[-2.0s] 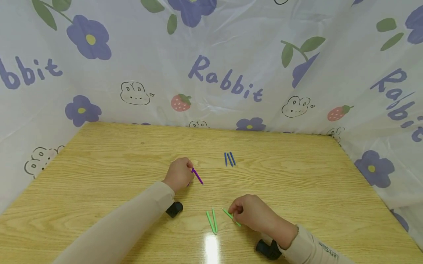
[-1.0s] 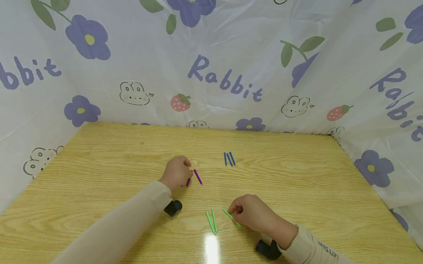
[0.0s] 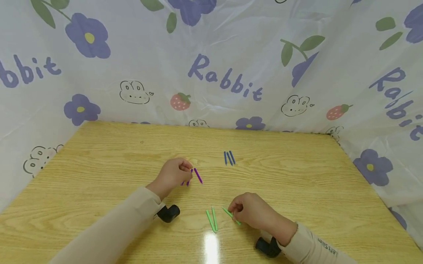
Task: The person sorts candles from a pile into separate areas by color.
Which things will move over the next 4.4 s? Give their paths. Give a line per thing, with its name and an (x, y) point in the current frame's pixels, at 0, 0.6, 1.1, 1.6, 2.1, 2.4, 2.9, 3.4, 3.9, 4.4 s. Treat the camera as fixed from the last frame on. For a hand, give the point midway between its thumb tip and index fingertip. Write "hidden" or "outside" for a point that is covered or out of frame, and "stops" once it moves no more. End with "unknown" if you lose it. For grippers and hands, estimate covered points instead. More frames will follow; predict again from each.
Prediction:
green candle: (232, 216) (232, 216) (232, 216) (232, 216) (232, 216) (232, 216) (232, 216) (231, 215) (233, 214) (240, 208)
left hand: (186, 172) (192, 182) (196, 189) (198, 196) (199, 205) (201, 210) (203, 211) (204, 211) stops
right hand: (226, 213) (226, 213) (226, 213) (225, 213) (226, 212) (226, 212) (226, 212) (226, 213) (228, 212) (234, 204)

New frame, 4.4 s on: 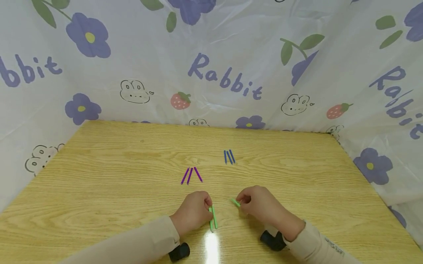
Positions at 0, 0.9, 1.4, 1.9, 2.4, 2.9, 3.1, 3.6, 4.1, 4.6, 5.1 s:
green candle: (239, 206) (262, 184) (266, 180) (269, 178) (272, 176) stops
right hand: (234, 203) (255, 182) (259, 177) (262, 175) (266, 174) (268, 174) (267, 174) (267, 174) (263, 172) (243, 182) (231, 193)

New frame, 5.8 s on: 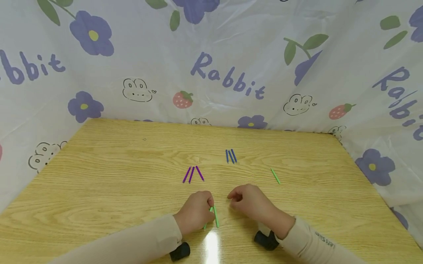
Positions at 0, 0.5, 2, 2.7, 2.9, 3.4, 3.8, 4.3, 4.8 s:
green candle: (208, 218) (208, 218) (203, 213) (201, 207) stops
left hand: (206, 212) (206, 211) (201, 203) (198, 199) stops
right hand: (224, 200) (220, 204) (212, 211) stops

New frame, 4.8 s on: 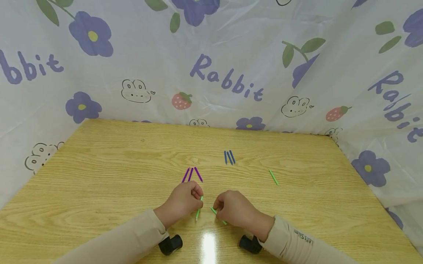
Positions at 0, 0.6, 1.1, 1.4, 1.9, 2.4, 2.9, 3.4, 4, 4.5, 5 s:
green candle: (218, 216) (218, 215) (221, 210) (227, 204) (239, 193) (247, 187) (256, 184) (263, 176) (272, 172) (277, 173) (280, 174)
right hand: (211, 212) (210, 213) (213, 207) (219, 200) (232, 189) (240, 183) (247, 178) (255, 172) (264, 168) (268, 169) (272, 170)

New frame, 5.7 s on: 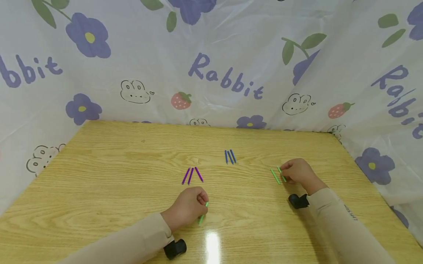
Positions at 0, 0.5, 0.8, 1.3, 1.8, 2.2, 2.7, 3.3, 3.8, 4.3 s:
green candle: (204, 214) (217, 210) (228, 203) (240, 194) (254, 183) (260, 179) (263, 176) (267, 175) (269, 177) hidden
left hand: (201, 206) (213, 201) (223, 195) (236, 186) (248, 177) (252, 172) (256, 168) (259, 166) (261, 169) unknown

